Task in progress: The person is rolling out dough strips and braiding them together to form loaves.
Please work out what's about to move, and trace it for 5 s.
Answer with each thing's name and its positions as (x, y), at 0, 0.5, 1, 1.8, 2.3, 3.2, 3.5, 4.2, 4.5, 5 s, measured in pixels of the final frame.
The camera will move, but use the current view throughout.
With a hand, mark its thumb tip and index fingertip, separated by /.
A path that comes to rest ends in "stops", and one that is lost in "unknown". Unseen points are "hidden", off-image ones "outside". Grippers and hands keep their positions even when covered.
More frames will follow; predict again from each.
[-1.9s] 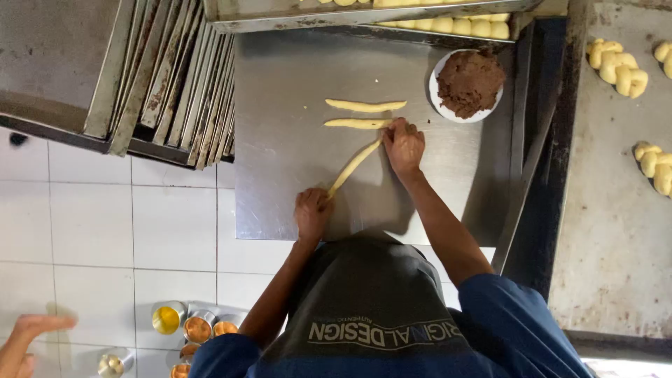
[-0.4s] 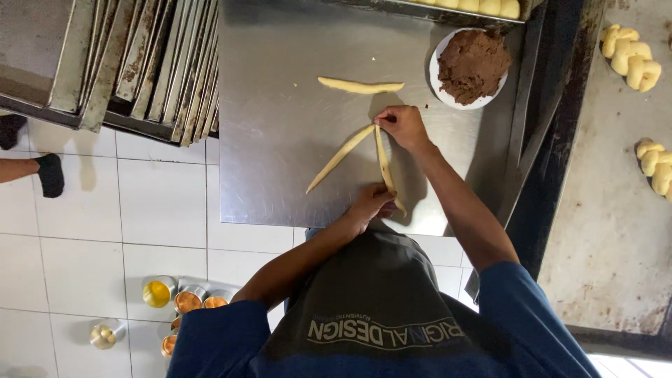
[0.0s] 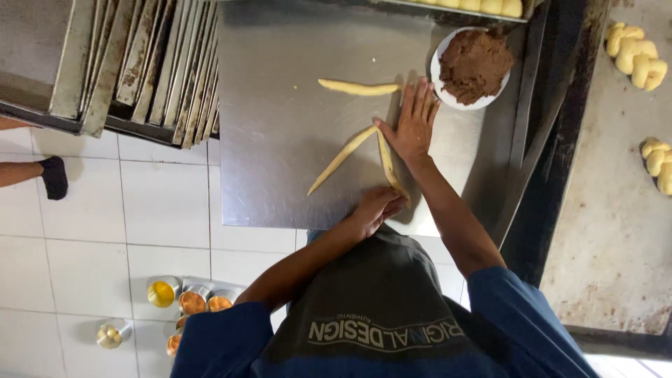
long dough strip: (361, 89) (361, 89) (364, 88) (371, 165) (372, 166) hidden hidden hidden hidden hidden
left hand: (396, 193)/(400, 193) (385, 180)/(385, 177) (341, 94)/(336, 85) (368, 202)/(361, 196) (366, 204)/(361, 189) (365, 143)/(358, 139) (359, 139)/(353, 136) (408, 200)/(408, 182) (336, 166)/(331, 145) (398, 200)/(396, 189)
right hand: (373, 120)/(413, 82) (396, 102)/(406, 76) (398, 89)/(395, 81) (375, 129)/(410, 82) (392, 111)/(409, 83) (386, 167)/(394, 166) (381, 187)/(388, 187) (432, 158)/(444, 146) (360, 187)/(367, 173) (400, 189)/(411, 190)

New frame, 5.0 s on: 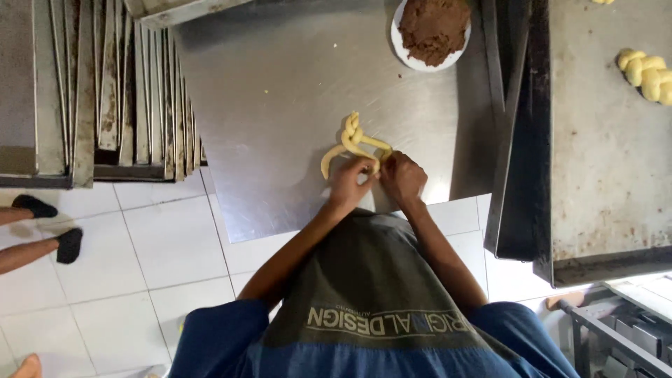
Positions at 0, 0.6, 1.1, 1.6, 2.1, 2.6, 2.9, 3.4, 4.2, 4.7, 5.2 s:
braided dough loaf: (354, 141) (352, 140) (351, 139) (344, 142) (343, 140) (350, 144) (351, 142) (347, 146) (345, 144) (339, 148) (335, 144)
left hand: (378, 174)/(373, 163) (326, 169)/(318, 167) (321, 158)/(314, 158) (362, 186)/(359, 172) (328, 172)/(324, 169) (330, 173)/(325, 167) (332, 171)/(325, 167) (353, 186)/(353, 177) (343, 177)/(338, 174) (349, 190)/(343, 183) (329, 175)/(323, 172)
right hand: (380, 164)/(391, 162) (395, 146)/(401, 145) (329, 180)/(325, 166) (373, 159)/(379, 151) (353, 174)/(358, 162) (384, 165)/(389, 156) (375, 175)/(376, 168) (363, 191)/(362, 181) (359, 195)/(350, 180) (363, 164)/(355, 158) (342, 121)/(346, 115)

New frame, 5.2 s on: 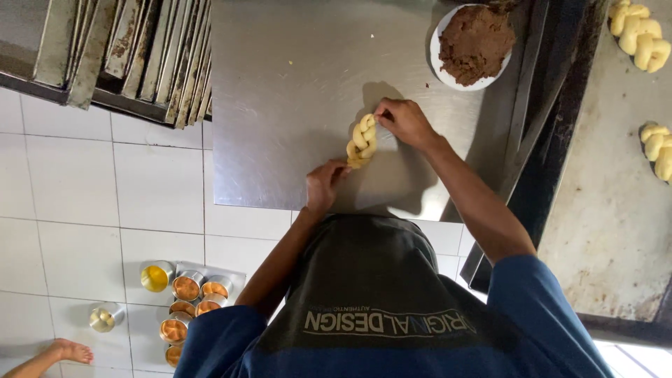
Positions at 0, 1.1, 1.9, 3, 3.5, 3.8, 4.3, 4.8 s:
braided dough loaf: (362, 141) (362, 144) (361, 141) (363, 145) (361, 145) (363, 145) (585, 162) (624, 180)
left hand: (350, 170)/(345, 166) (342, 177)/(317, 136) (336, 142)/(310, 107) (351, 149)/(344, 127) (340, 140)/(334, 137) (353, 137)/(345, 136) (582, 138)/(589, 116) (629, 154)/(627, 142)
right hand: (375, 119)/(380, 115) (386, 165)/(410, 135) (395, 141)/(416, 116) (390, 146)/(390, 144) (391, 145)/(388, 143) (384, 146)/(385, 141) (626, 185)/(628, 173) (665, 198)/(656, 187)

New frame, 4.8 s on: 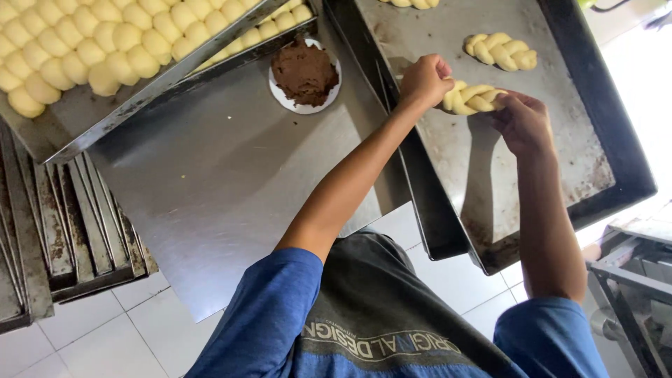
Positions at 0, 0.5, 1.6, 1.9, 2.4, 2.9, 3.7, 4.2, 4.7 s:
braided dough loaf: (472, 99) (456, 105) (449, 110) (451, 118) stops
small dough piece: hidden hidden hidden hidden hidden hidden (115, 93) (71, 133) (220, 204)
left hand: (453, 81)/(446, 72) (422, 78)/(423, 75) (426, 99)/(438, 84) (407, 102)/(419, 84) (316, 144)/(324, 131) (205, 193)/(201, 180) (107, 81)/(106, 93) (60, 129)/(52, 136) (208, 197)/(189, 182)
right hand: (500, 97)/(491, 92) (512, 92)/(504, 92) (458, 123)/(457, 114) (477, 113)/(476, 106) (461, 166)/(451, 159) (374, 256)/(374, 242) (422, 264)/(417, 271) (379, 264)/(381, 259) (244, 194)/(241, 180)

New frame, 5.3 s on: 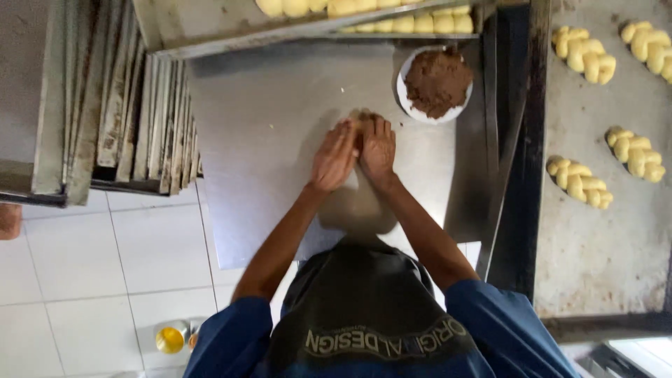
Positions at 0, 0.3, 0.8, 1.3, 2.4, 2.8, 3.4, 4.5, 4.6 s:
small dough piece: (355, 132) (355, 129) (353, 131) (355, 129) (348, 133) (349, 137) (347, 144) (352, 79) (352, 79)
left hand: (351, 145)/(342, 119) (371, 168)/(363, 132) (341, 166)/(330, 139) (340, 159)/(334, 133) (343, 157)/(344, 142) (343, 163)/(345, 145) (307, 136)/(310, 123) outside outside
right hand: (361, 136)/(369, 117) (431, 118)/(431, 109) (426, 114)/(425, 108) (356, 145)/(350, 131) (358, 154)/(351, 145) (363, 157)/(358, 149) (353, 152)/(348, 135) (369, 110)/(371, 105) (369, 109)/(372, 105)

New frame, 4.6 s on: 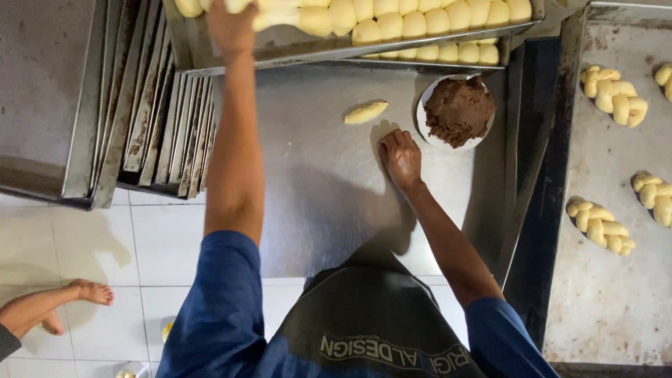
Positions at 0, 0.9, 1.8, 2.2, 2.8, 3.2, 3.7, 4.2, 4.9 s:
small dough piece: (257, 13) (367, 167) (361, 173) (361, 173) (356, 169) (360, 172) (362, 168) (359, 182) (349, 200)
left hand: (257, 6)/outside (360, 167)/(351, 149) (350, 197)/(344, 170) (344, 188)/(333, 164) (353, 185)/(359, 169) (354, 189)/(355, 170) (354, 180)/(355, 166) (356, 205)/(357, 185) (330, 179)/(323, 183)
right hand: (380, 145)/(382, 141) (370, 171)/(386, 155) (449, 155)/(452, 149) (381, 172)/(378, 168) (363, 171)/(366, 160) (373, 184)/(373, 172) (366, 181)/(366, 166) (369, 207)/(365, 193) (353, 213)/(348, 194)

